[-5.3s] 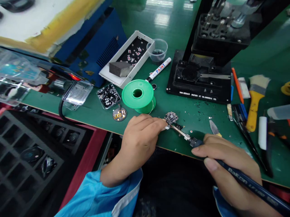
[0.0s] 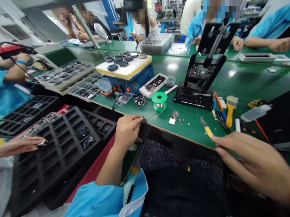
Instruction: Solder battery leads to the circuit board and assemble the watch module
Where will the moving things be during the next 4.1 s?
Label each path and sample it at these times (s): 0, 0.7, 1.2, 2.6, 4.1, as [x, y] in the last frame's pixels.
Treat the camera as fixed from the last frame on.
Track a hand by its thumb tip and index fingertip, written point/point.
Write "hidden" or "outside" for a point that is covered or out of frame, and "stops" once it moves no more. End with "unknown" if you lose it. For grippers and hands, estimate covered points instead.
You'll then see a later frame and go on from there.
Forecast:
small circuit board with battery: [175, 116] [175, 116] [178, 115] [204, 95] [200, 90]
round watch display module: [144, 120] [191, 103] [196, 107] [214, 99] [206, 105]
left hand: [140, 120]/[145, 120] [185, 107]/[184, 105] [174, 117]/[174, 115] [201, 100]/[201, 96] [198, 97]/[200, 91]
right hand: [223, 151]/[214, 145] [193, 106]/[189, 103] [198, 109]/[194, 105] [212, 99]/[210, 96] [206, 105]/[204, 102]

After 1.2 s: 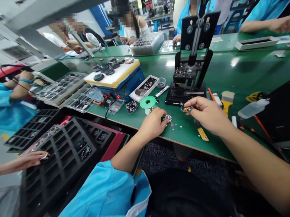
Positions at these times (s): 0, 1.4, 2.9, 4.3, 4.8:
small circuit board with battery: [168, 118] [190, 96] [185, 91] stops
round watch display module: [187, 108] [202, 98] [195, 105] [192, 107] [193, 106]
left hand: [166, 120]/[166, 118] [191, 101]/[192, 95] [187, 97]/[190, 91] [190, 99]/[191, 93] [190, 98]/[187, 93]
right hand: [188, 111]/[185, 106] [201, 99]/[198, 96] [196, 106]/[193, 103] [195, 107]/[191, 105] [196, 107]/[191, 105]

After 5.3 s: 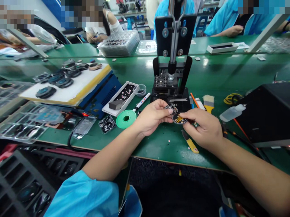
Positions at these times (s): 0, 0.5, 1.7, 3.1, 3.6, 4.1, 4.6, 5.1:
round watch display module: [180, 118] [178, 120] [177, 114] [178, 111] [180, 115] stops
right hand: [185, 118]/[179, 119] [183, 120]/[178, 121] [178, 118]/[177, 119] [181, 115]/[179, 112] [180, 117]/[179, 116] stops

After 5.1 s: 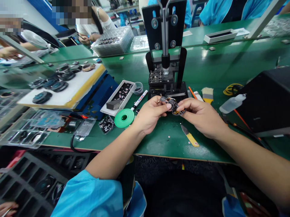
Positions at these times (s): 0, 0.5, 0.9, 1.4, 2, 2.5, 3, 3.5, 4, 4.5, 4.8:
round watch display module: [179, 110] [177, 113] [176, 113] [176, 114] [176, 114] [176, 114] stops
left hand: [176, 106]/[166, 103] [176, 106]/[166, 105] [176, 107]/[169, 105] [177, 108]/[168, 105] [179, 107]/[167, 105] [178, 106]/[166, 106] [178, 107]/[169, 105] stops
right hand: [179, 113]/[177, 111] [178, 115]/[175, 113] [177, 117]/[173, 112] [175, 116]/[173, 114] [175, 115]/[174, 114] [176, 115]/[173, 113] [176, 117]/[171, 114] stops

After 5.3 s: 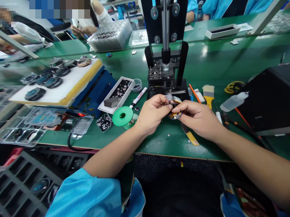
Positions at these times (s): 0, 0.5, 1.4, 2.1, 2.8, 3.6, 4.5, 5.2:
small circuit board with battery: [169, 98] [170, 102] [177, 101] [181, 111] [181, 112] [180, 107] [179, 105] [178, 105]
round watch display module: [174, 113] [175, 112] [173, 106] [174, 115] [173, 116] [171, 110] [170, 108] [170, 107]
left hand: [176, 107]/[170, 103] [176, 107]/[170, 103] [177, 104]/[175, 103] [178, 112]/[177, 113] [178, 114]/[177, 114] [175, 108]/[174, 107] [174, 105]/[174, 99] [174, 104]/[173, 98]
right hand: [178, 117]/[172, 113] [177, 116]/[172, 113] [182, 101]/[184, 100] [181, 104]/[179, 104] [181, 108]/[183, 107] [180, 107]/[181, 108] [178, 112]/[182, 105] [178, 106]/[181, 107]

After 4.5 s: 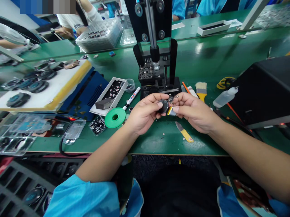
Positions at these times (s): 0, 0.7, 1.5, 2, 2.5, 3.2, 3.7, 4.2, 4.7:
round watch display module: [162, 107] [162, 106] [162, 105] [163, 106] [164, 106] [163, 106] [163, 106] [166, 104] [169, 105]
left hand: [166, 103]/[167, 98] [166, 103]/[165, 97] [166, 103]/[165, 97] [167, 103]/[166, 98] [168, 104]/[166, 98] [167, 103]/[166, 98] [167, 103]/[166, 98] [168, 100]/[169, 95] [168, 105]/[172, 91]
right hand: [170, 111]/[174, 103] [170, 104]/[173, 105] [171, 105]/[172, 106] [172, 106]/[173, 107] [172, 106]/[174, 107] [172, 108]/[175, 108] [172, 107]/[174, 108] [167, 113]/[170, 102] [171, 109]/[175, 106]

